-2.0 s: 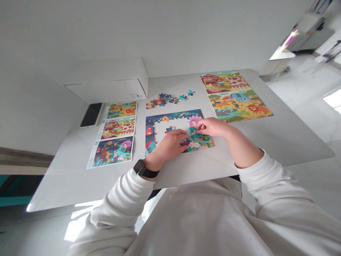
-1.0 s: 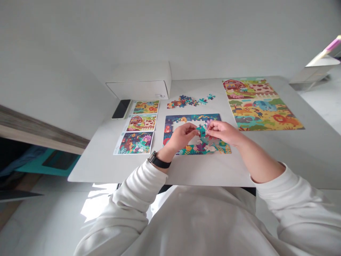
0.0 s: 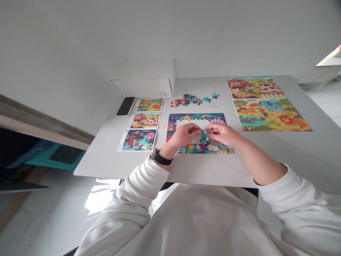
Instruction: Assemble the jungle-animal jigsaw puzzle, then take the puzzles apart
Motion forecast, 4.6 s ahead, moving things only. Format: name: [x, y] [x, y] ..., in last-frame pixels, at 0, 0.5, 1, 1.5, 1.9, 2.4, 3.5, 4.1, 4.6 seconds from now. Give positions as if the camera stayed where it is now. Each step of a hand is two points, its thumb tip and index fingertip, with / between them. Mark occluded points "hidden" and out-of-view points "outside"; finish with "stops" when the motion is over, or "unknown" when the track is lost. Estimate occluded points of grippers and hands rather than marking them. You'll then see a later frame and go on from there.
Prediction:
teal puzzle piece with leaf pattern: [204, 134] [201, 135] [200, 136] [201, 138] [202, 139] [204, 139] [210, 137] stops
teal and white puzzle piece: [207, 100] [207, 100] [207, 100] [207, 100] [207, 100] [207, 100] [206, 100] [209, 99] [206, 127]
left hand: [201, 132]/[200, 133] [195, 133]/[197, 133] [196, 135]/[197, 134] [197, 140]/[200, 135] [197, 143]/[201, 141] [197, 143]/[199, 140] [197, 127]/[192, 136] [201, 132]/[196, 138] [200, 126]/[199, 132]
right hand: [205, 137]/[204, 133] [207, 134]/[203, 133] [207, 137]/[204, 134] [209, 139]/[203, 136] [209, 140]/[203, 137] [208, 139]/[203, 137] [204, 106]/[208, 101] [211, 100]/[215, 99] [211, 128]/[211, 126]

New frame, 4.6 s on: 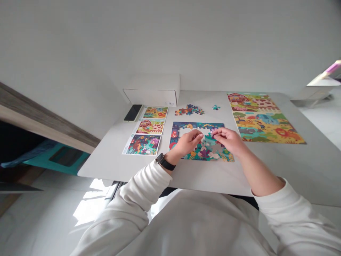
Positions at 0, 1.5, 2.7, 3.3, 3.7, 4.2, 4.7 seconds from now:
teal and white puzzle piece: [208, 135] [206, 141] [222, 145] stops
left hand: [202, 134]/[201, 140] [204, 139]/[201, 140] [207, 154]/[211, 150] [207, 154]/[211, 151] [208, 154]/[212, 149] [210, 153]/[212, 150] [209, 157]/[212, 149]
right hand: [212, 136]/[212, 135] [212, 145]/[207, 141] [222, 150]/[219, 147] stops

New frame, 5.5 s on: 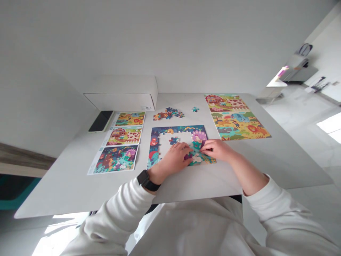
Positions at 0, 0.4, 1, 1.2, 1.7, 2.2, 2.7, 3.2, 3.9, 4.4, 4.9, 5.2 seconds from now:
navy and orange puzzle piece: [181, 114] [181, 114] [181, 114] [182, 115] [192, 113] [194, 129] [191, 133] [191, 133] [184, 139] [181, 141] stops
left hand: [192, 158]/[193, 151] [172, 145]/[177, 140] [171, 144]/[173, 136] [171, 144]/[172, 132] [163, 139]/[163, 127] [175, 144]/[178, 139] [175, 147]/[180, 143] [174, 146]/[179, 142] [174, 145]/[175, 140] [175, 147]/[178, 143] stops
right hand: [202, 151]/[200, 152] [204, 133]/[203, 136] [185, 120]/[186, 115] [180, 120]/[183, 114] [191, 117]/[192, 113] [196, 134]/[195, 124] [194, 138]/[192, 128] [194, 138]/[192, 130] [188, 142]/[185, 138] [184, 146]/[182, 142] [183, 143]/[182, 139] [184, 143]/[181, 139]

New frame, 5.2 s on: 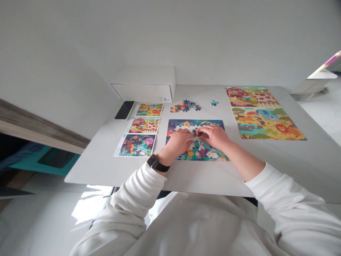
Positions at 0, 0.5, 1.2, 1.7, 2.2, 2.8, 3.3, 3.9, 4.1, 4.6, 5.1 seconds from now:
orange puzzle piece: [174, 109] [174, 109] [174, 109] [174, 109] [174, 109] [174, 109] [174, 109] [174, 109] [174, 109] [174, 110] [193, 111]
left hand: [192, 140]/[195, 138] [193, 141]/[195, 137] [194, 141]/[197, 135] [193, 142]/[196, 136] [193, 142]/[196, 136] [192, 141]/[195, 135] [183, 139]/[187, 132] [184, 136]/[188, 129] [183, 135]/[188, 128] [184, 135]/[189, 128] [183, 130]/[186, 122]
right hand: [199, 137]/[197, 133] [199, 135]/[196, 131] [198, 132]/[196, 130] [199, 133]/[193, 130] [202, 131]/[199, 131] [203, 130]/[199, 128] [221, 112]/[218, 111] [189, 114]/[186, 108] [180, 113]/[178, 107] [178, 113]/[175, 108] [198, 117]/[194, 107]

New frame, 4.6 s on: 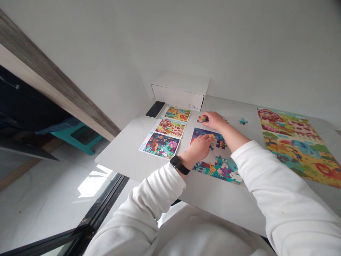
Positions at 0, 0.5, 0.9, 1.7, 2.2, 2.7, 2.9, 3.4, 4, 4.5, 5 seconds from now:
orange puzzle piece: [202, 119] [227, 127] [231, 146] [221, 148] [213, 155] [210, 158] stops
left hand: [208, 147]/[214, 141] [208, 141]/[213, 134] [209, 125]/[203, 126] [221, 150]/[217, 146] [211, 153]/[209, 152] [206, 154]/[204, 154] [207, 153]/[204, 154] [207, 154]/[204, 154] [206, 156]/[204, 153] [205, 160]/[206, 155] [212, 161]/[207, 156]
right hand: [204, 123]/[202, 117] [229, 133]/[228, 122] [232, 151]/[230, 140] [226, 156]/[224, 146] [217, 161]/[216, 157] [215, 163]/[213, 160] [215, 162]/[213, 159] [216, 161]/[213, 159] [224, 164]/[217, 162] [221, 165]/[214, 164] [220, 164]/[214, 164]

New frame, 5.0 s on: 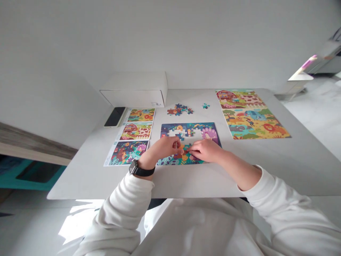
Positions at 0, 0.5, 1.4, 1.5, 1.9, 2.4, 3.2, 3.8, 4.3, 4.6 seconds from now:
turquoise puzzle piece: [206, 106] [206, 106] [207, 106] [206, 107] [207, 106] [194, 135] stops
left hand: [183, 152]/[178, 148] [177, 136]/[180, 139] [176, 131]/[175, 138] [175, 131]/[175, 138] [177, 133]/[176, 141] [190, 138]/[188, 141] [187, 137]/[183, 143] stops
right hand: [191, 152]/[187, 153] [198, 139]/[194, 139] [207, 109]/[210, 108] [206, 109]/[208, 109] [206, 107]/[211, 106] [198, 136]/[197, 132] [197, 140]/[195, 133] [199, 139]/[194, 133] [198, 139]/[194, 132] [199, 138]/[195, 131]

